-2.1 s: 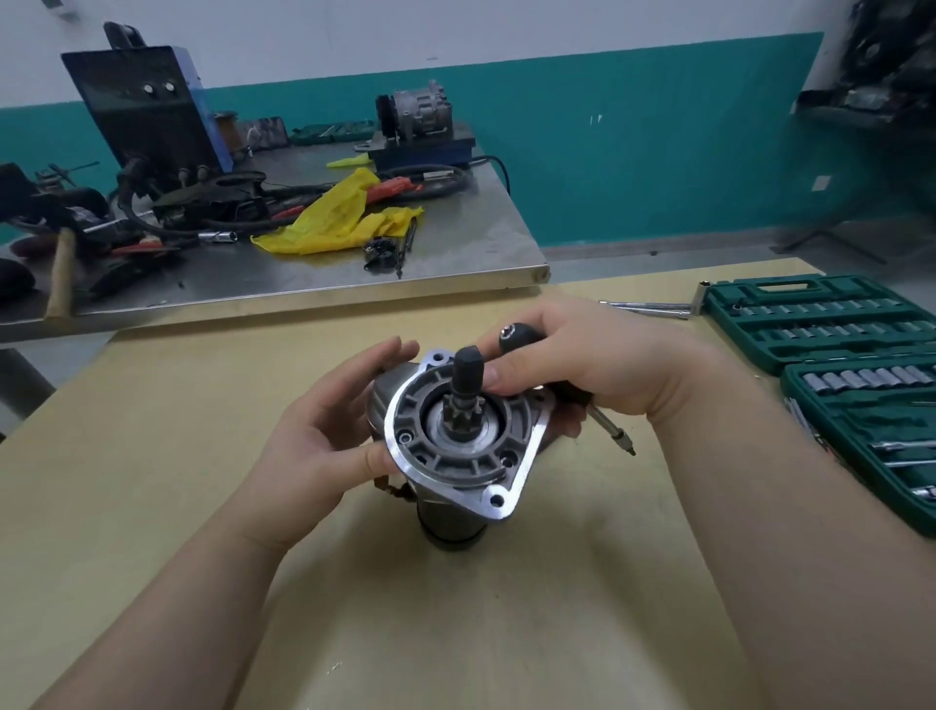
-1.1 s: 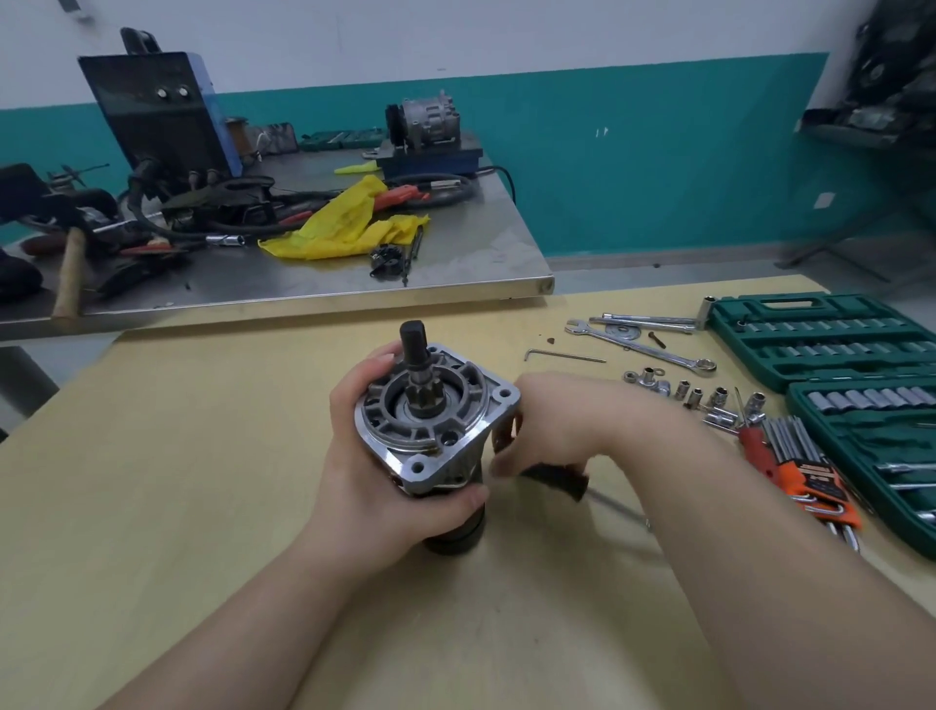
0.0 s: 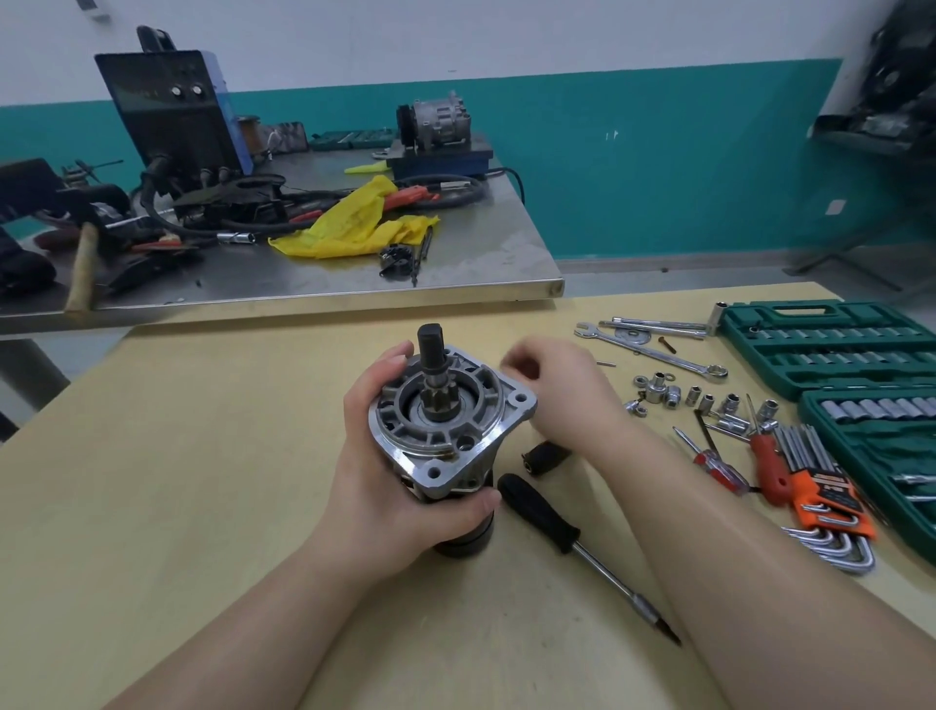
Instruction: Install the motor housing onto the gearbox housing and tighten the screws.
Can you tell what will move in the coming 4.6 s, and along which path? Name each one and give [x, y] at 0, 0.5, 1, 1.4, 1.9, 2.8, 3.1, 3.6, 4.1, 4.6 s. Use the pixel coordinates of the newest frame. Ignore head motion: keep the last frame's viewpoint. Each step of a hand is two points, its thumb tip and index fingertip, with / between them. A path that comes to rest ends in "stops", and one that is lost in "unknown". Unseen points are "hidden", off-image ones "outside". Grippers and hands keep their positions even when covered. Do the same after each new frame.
starter motor with silver gearbox housing: [450, 439] [441, 447] [440, 445] [439, 447] [440, 455] [451, 441] stops
black-handled bit screwdriver: [576, 546] [576, 546] [576, 546] [576, 546] [576, 546] [559, 468] [586, 272] [566, 268] [525, 297] [513, 305]
long socket-head screw: hidden [448, 418] [445, 414] [449, 423] [456, 431] [467, 442] [470, 449] [470, 453] [469, 446] [470, 443]
right hand: [509, 372]/[502, 378] [440, 379]/[425, 361] [456, 394]/[438, 379] [456, 409]/[446, 407] [453, 410]/[454, 432] [516, 403]/[535, 422] [664, 180]/[639, 189] [672, 115]/[634, 113] [584, 143]/[566, 106] [565, 147]/[559, 99]

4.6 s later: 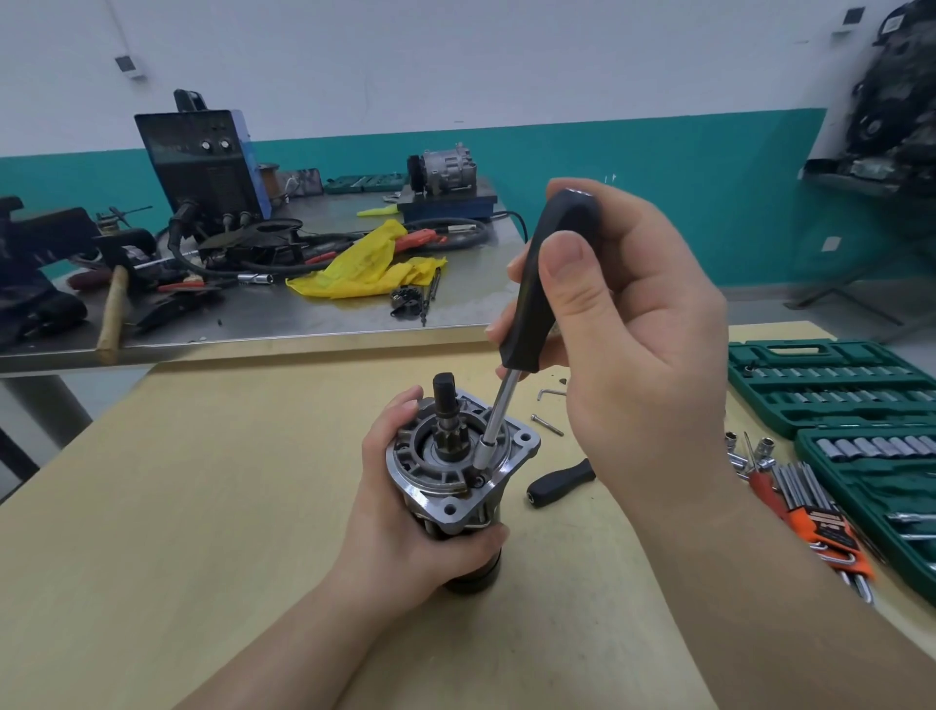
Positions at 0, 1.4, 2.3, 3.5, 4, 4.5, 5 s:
black-handled bit screwdriver: [518, 362] [452, 374] [464, 365] [452, 371] [460, 369] stops
right hand: [560, 236]/[554, 197] [437, 269]/[440, 197] [437, 270]/[443, 177] [472, 275]/[424, 198] [451, 286]/[439, 202] [479, 249]/[455, 177] [467, 260]/[451, 181]

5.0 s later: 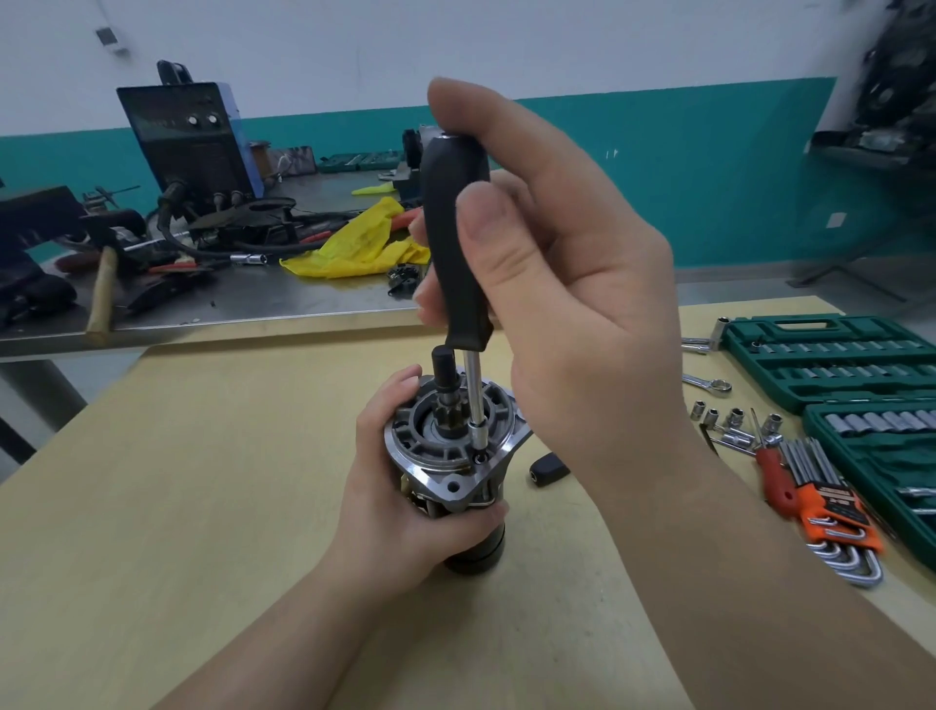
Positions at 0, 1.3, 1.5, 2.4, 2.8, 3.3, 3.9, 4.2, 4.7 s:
left hand: [495, 515]/[426, 382] [496, 521]/[423, 385] [504, 518]/[422, 381] [503, 524]/[423, 379] [501, 533]/[427, 385] [499, 521]/[423, 384] [503, 520]/[422, 384] [495, 525]/[423, 384] [492, 498]/[413, 380]
right hand: [468, 217]/[449, 128] [447, 223]/[428, 131] [430, 233]/[425, 137] [460, 224]/[446, 129] [484, 204]/[452, 126] [475, 217]/[443, 145] [490, 210]/[444, 146] [431, 222]/[448, 122] [445, 229]/[459, 147]

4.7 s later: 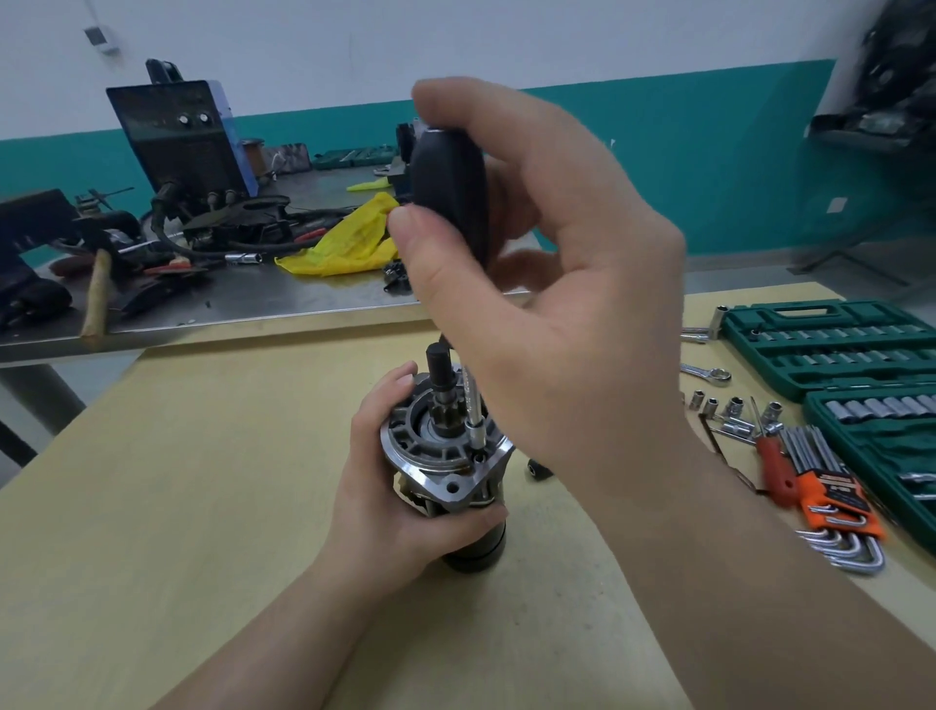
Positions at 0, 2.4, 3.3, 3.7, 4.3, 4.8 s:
black-handled bit screwdriver: [464, 325] [481, 346] [474, 340] [466, 333] [469, 345] [471, 353]
long socket-head screw: [478, 457] [489, 465] [488, 462] [487, 461] [489, 468] [492, 474]
left hand: [487, 493]/[406, 376] [496, 500]/[418, 375] [494, 514]/[417, 378] [492, 517]/[422, 379] [491, 514]/[425, 382] [496, 520]/[428, 383]
right hand: [428, 221]/[440, 135] [412, 221]/[455, 177] [429, 237]/[477, 174] [458, 221]/[422, 119] [442, 214]/[433, 155] [454, 246]/[399, 205]

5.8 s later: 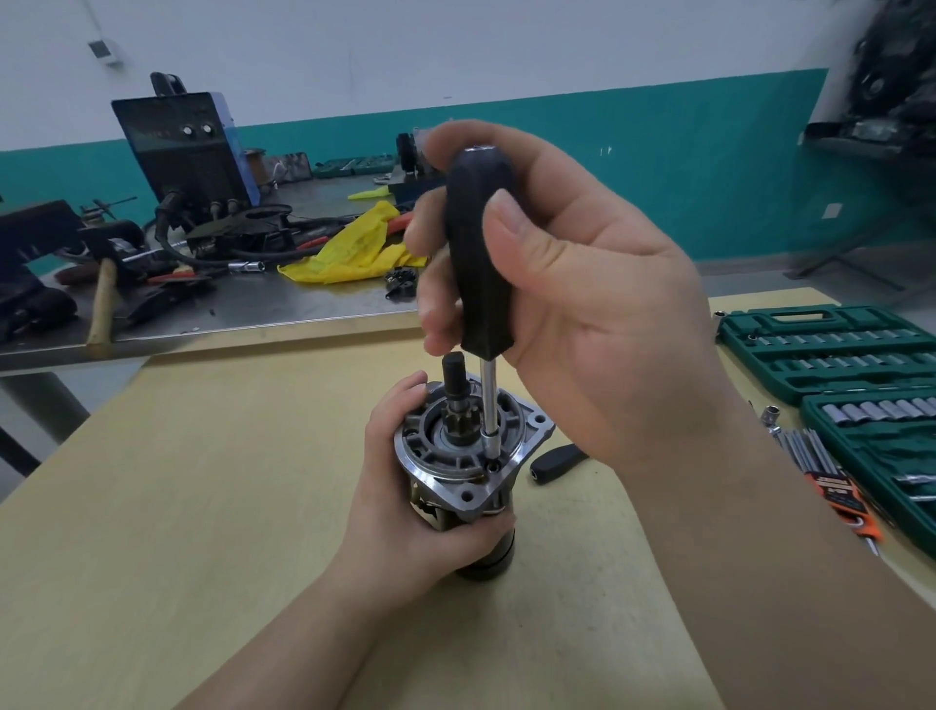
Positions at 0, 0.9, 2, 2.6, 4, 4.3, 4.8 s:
starter motor with silver gearbox housing: [468, 468] [471, 478] [481, 543] [484, 551] [449, 482] stops
black-handled bit screwdriver: [486, 341] [437, 302] [471, 328] [471, 319] [461, 304] [460, 306] [454, 299]
long socket-head screw: [493, 466] [467, 448] [484, 476] [486, 509] [458, 445] [466, 443] [460, 436]
left hand: [497, 517]/[429, 387] [487, 508]/[429, 379] [487, 508]/[468, 415] [503, 542]/[477, 422] [480, 502]/[403, 391] stops
right hand: [479, 229]/[423, 179] [370, 131]/[366, 209] [443, 186]/[436, 218] [412, 161]/[430, 218] [431, 241]/[439, 162] [435, 226]/[423, 161] [436, 224]/[443, 168]

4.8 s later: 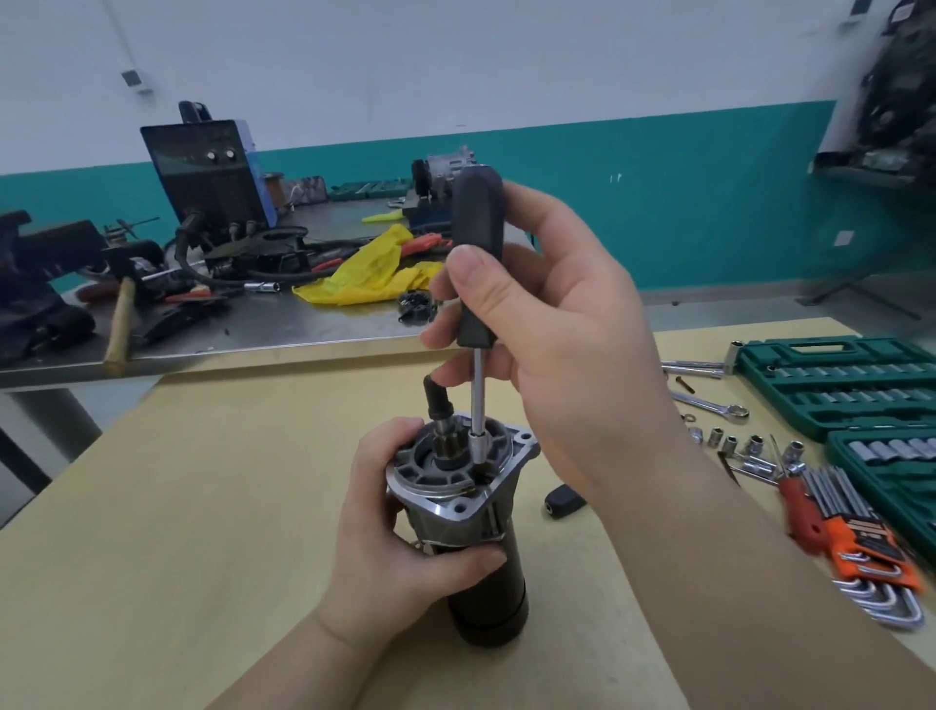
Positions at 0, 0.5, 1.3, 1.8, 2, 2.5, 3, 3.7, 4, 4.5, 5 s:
starter motor with silver gearbox housing: [468, 520] [434, 538] [400, 559] [387, 524] stops
black-handled bit screwdriver: [477, 334] [552, 376] [563, 509] [568, 513] [567, 513] [569, 513] [568, 513] stops
long socket-head screw: [481, 476] [466, 511] hidden hidden hidden hidden hidden hidden hidden hidden hidden
left hand: [492, 544]/[424, 419] [454, 544]/[436, 420] [468, 600]/[492, 485] [509, 539]/[472, 549] [509, 542]/[475, 551] [509, 539]/[474, 550] [507, 537]/[473, 546] stops
right hand: [462, 260]/[469, 204] [574, 325]/[596, 287] [606, 495]/[594, 461] [592, 483]/[594, 469] [590, 476]/[591, 467] [609, 491]/[593, 462] [604, 482]/[593, 457] [608, 479]/[592, 462] [603, 470]/[594, 459] [606, 460]/[598, 461] [607, 462]/[596, 457]

